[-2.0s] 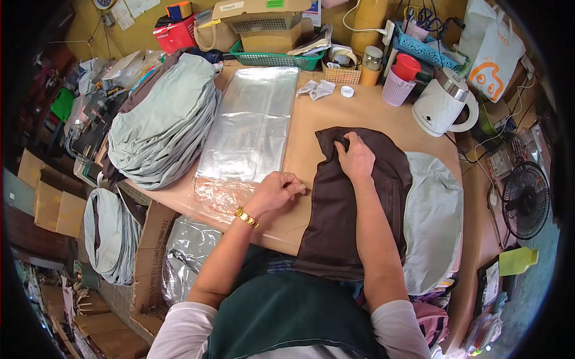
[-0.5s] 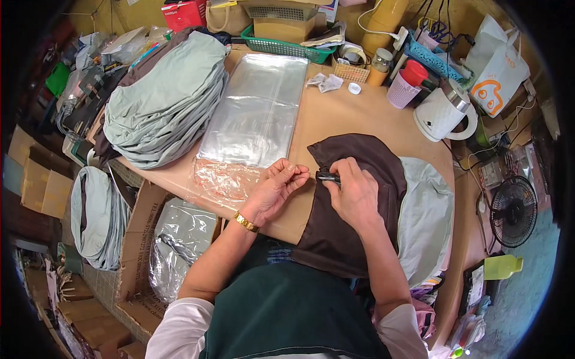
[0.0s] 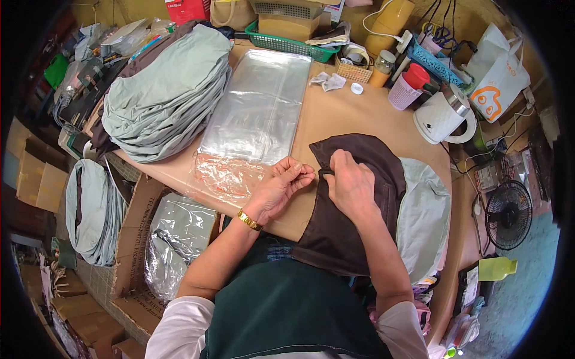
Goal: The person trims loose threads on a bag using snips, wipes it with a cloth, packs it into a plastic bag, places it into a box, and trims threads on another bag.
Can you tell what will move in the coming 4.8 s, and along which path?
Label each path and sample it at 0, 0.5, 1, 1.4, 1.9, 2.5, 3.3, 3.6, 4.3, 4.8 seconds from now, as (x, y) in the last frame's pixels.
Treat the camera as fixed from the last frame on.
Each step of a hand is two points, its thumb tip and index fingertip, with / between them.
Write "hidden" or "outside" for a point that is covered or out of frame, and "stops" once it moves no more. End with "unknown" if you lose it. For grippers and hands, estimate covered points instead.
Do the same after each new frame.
dark brown fabric bag: (349, 206) (346, 208) (342, 207) (341, 207) (338, 207) (347, 198) (357, 180) (356, 180) (350, 177) (348, 176)
small black thread snips: (328, 172) (327, 175) (339, 176) (321, 177) (322, 181) (358, 171) (361, 149) (354, 158) (330, 188) (318, 196)
left hand: (297, 162)/(300, 168) (296, 161)/(299, 167) (288, 155)/(290, 162) (289, 156)/(292, 163) (290, 157)/(293, 164) (277, 140)/(244, 109) (327, 175)/(317, 171) (304, 183)/(298, 194) (294, 187)/(299, 195) (292, 185)/(298, 194)
right hand: (330, 177)/(336, 168) (329, 182)/(337, 171) (336, 180)/(347, 170) (321, 182)/(331, 172) (320, 185)/(331, 175) (350, 171)/(363, 162) (357, 149)/(366, 146) (356, 149)/(365, 145) (329, 192)/(335, 183) (321, 199)/(328, 191)

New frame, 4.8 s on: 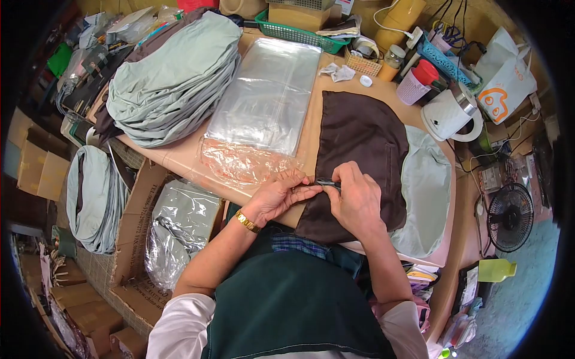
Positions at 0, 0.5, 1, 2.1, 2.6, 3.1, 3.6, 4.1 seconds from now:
dark brown fabric bag: (358, 165) (359, 165) (364, 175) (372, 179) (375, 155) (379, 150) (375, 151) (374, 151)
small black thread snips: (328, 184) (344, 165) hidden hidden (365, 124) (345, 164) (349, 162) (337, 185)
left hand: (300, 173)/(307, 181) (289, 165)/(293, 175) (333, 171)/(321, 172) (331, 141)/(321, 135) (336, 157)/(324, 146) (314, 175)/(307, 179) (324, 200)/(329, 208) (312, 181)/(313, 188)
right hand: (331, 187)/(338, 179) (339, 172)/(353, 154) (359, 176)/(374, 165) (363, 170)/(374, 158) (363, 126)/(373, 119) (343, 167)/(349, 155) (345, 164)/(350, 156) (326, 183)/(329, 181)

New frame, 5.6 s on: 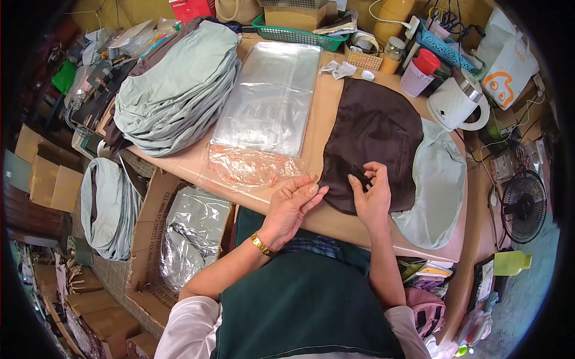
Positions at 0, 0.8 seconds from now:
small black thread snips: (361, 177) (345, 196)
right hand: (352, 178)/(366, 169) (341, 199)/(352, 186)

